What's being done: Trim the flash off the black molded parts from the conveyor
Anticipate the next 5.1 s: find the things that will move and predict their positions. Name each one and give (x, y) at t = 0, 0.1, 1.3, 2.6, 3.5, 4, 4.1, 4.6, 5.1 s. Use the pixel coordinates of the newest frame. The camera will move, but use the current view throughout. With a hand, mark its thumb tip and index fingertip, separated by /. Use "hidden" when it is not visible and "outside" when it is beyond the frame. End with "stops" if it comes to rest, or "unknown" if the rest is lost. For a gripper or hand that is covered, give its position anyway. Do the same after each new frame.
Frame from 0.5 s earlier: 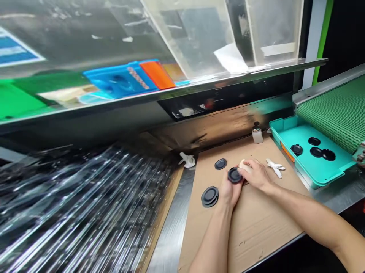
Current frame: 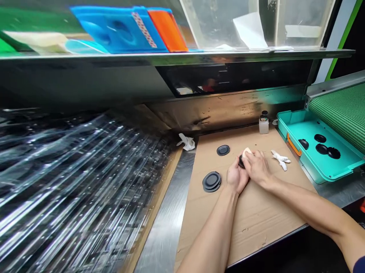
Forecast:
black round molded cap: (242, 162) (245, 159) (243, 164) (235, 162) (241, 163) (251, 168) (251, 168) (245, 163) (212, 170)
cream half-round sponge: (246, 153) (242, 163) (244, 162) (252, 157) (257, 166) hidden hidden hidden (253, 163)
white cloth-wrapped trimming tool: (281, 159) (281, 159) (281, 159) (281, 159) (259, 152) (258, 162) (259, 163) (283, 154) (283, 154)
left hand: (238, 157)/(243, 150) (239, 157)/(244, 150) (239, 158)/(246, 152) (227, 158)/(235, 151) (234, 158)/(249, 156) (244, 155)/(256, 161) (246, 155)/(257, 161) (252, 167)/(237, 151) (207, 160)/(209, 167)
right hand: (243, 163)/(242, 159) (242, 163)/(240, 159) (247, 163)/(245, 159) (250, 157)/(253, 157) (257, 151)/(256, 153) (253, 162)/(251, 163) (253, 162)/(253, 165) (257, 164)/(253, 159) (252, 170)/(250, 162)

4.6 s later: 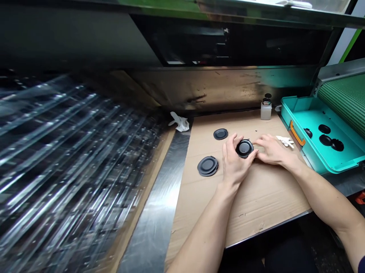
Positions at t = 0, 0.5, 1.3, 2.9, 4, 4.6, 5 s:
black round molded cap: (245, 148) (208, 153) (215, 163) hidden (202, 171) stops
black round molded cap: hidden hidden hidden (320, 119) (243, 143) (248, 146) (244, 145)
cream half-round sponge: hidden (253, 150) (253, 152) hidden (251, 136) (253, 137) (246, 144)
left hand: (252, 153)/(236, 134) (202, 142)/(205, 150) (225, 163)/(210, 153) (309, 127)/(299, 115) (239, 138)/(249, 137) (242, 141)/(252, 138) (242, 142)/(251, 139)
right hand: (257, 151)/(253, 145) (251, 156)/(250, 148) (250, 158)/(248, 149) (246, 155)/(247, 147) (248, 146)/(247, 135) (247, 149)/(246, 143) (247, 150)/(245, 142)

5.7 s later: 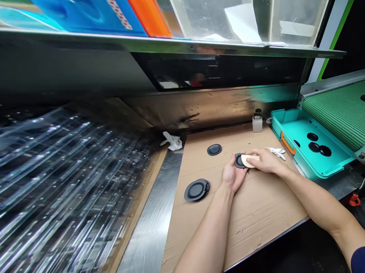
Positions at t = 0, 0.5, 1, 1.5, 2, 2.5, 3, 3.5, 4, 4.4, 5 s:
black round molded cap: (241, 160) (243, 163) (239, 165) (239, 162) (234, 158) (239, 162) (248, 163) (248, 162) (241, 160) (246, 163) (249, 168)
cream half-round sponge: (249, 160) (245, 156) (242, 158) (257, 149) (250, 156) stops
white cloth-wrapped trimming tool: (278, 152) (278, 152) (278, 152) (278, 152) (271, 149) (258, 148) (259, 113) (261, 111) (256, 110) (254, 157) (256, 161)
left hand: (235, 155)/(244, 153) (237, 155)/(246, 151) (236, 156)/(244, 150) (231, 157)/(241, 153) (223, 154)/(238, 150) (231, 154)/(247, 154) (242, 152)/(255, 155) (241, 150)/(254, 153) (232, 149)/(248, 152) (240, 150)/(252, 159) (245, 153)/(254, 165)
right hand: (249, 160)/(246, 156) (246, 157)/(246, 152) (245, 157)/(246, 149) (255, 149)/(255, 146) (269, 147)/(272, 149) (254, 148)/(255, 151) (261, 115)/(260, 114) (261, 114)/(262, 115) (253, 115)/(255, 117) (250, 157)/(249, 159) (251, 160)/(252, 162)

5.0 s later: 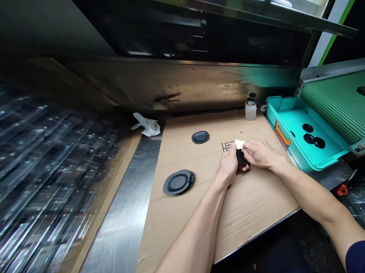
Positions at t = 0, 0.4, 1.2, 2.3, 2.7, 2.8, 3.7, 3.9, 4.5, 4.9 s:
black round molded cap: (241, 159) (241, 159) (234, 155) (242, 157) (243, 159) (243, 161) (227, 155) stops
white cloth-wrapped trimming tool: (249, 152) (249, 152) (250, 148) (248, 152) (248, 152) (248, 154) (261, 144) (260, 146) (259, 158) (258, 165)
left hand: (236, 142)/(246, 155) (236, 142)/(245, 156) (230, 146)/(243, 147) (233, 145)/(245, 148) (237, 146)/(248, 153) (238, 146)/(248, 154) (225, 148)/(239, 147) (225, 148)/(239, 147) (222, 144)/(232, 139) (221, 145)/(229, 139)
right hand: (244, 151)/(245, 153) (244, 151)/(245, 153) (246, 146)/(245, 147) (243, 150)/(242, 153) (245, 153)/(246, 157) (246, 154)/(247, 158) (257, 141)/(257, 143) (250, 144)/(249, 138) (231, 157)/(231, 151) (239, 149)/(240, 147)

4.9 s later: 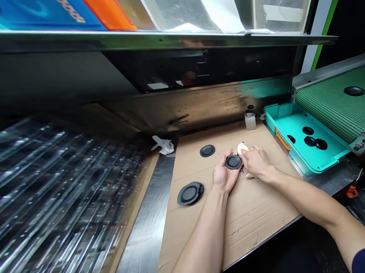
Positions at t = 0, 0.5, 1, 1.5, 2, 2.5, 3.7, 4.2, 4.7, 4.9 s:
black round molded cap: (233, 162) (230, 160) (228, 159) (230, 159) (234, 160) (223, 157) hidden hidden hidden hidden
stack of black molded caps: (191, 195) (191, 195) (191, 195) (191, 195) (191, 195) (191, 195) (200, 192) (238, 229) (268, 260) (265, 254)
cream half-round sponge: (242, 149) (258, 145) (257, 144) (256, 144) (256, 145) (257, 144) hidden (260, 144) stops
orange air blow gun: (352, 190) (352, 190) (352, 190) (352, 190) (352, 190) (352, 190) (352, 190) (352, 194) outside outside
left hand: (225, 155)/(232, 149) (222, 157)/(230, 148) (219, 157)/(230, 150) (245, 157)/(218, 145) (249, 160)/(221, 142) (218, 146)/(220, 151) (211, 200)/(207, 177) unknown
right hand: (242, 157)/(243, 155) (256, 149)/(258, 147) (256, 149)/(258, 145) (256, 148)/(258, 145) (256, 148)/(258, 145) (257, 148)/(258, 146) (259, 158)/(258, 153) (339, 200)/(344, 195) outside outside

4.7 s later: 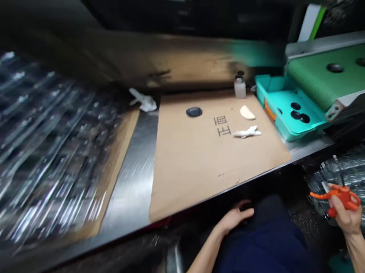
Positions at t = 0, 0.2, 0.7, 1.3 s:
orange air blow gun: (342, 197) (285, 225) (266, 222) (261, 226)
left hand: (255, 210)/(253, 202) (242, 192)/(246, 196) (255, 206)/(253, 197) (243, 190)/(250, 196)
right hand: (327, 192)/(322, 184) (282, 230)/(287, 240) (270, 223)/(281, 233) (264, 227)/(275, 233)

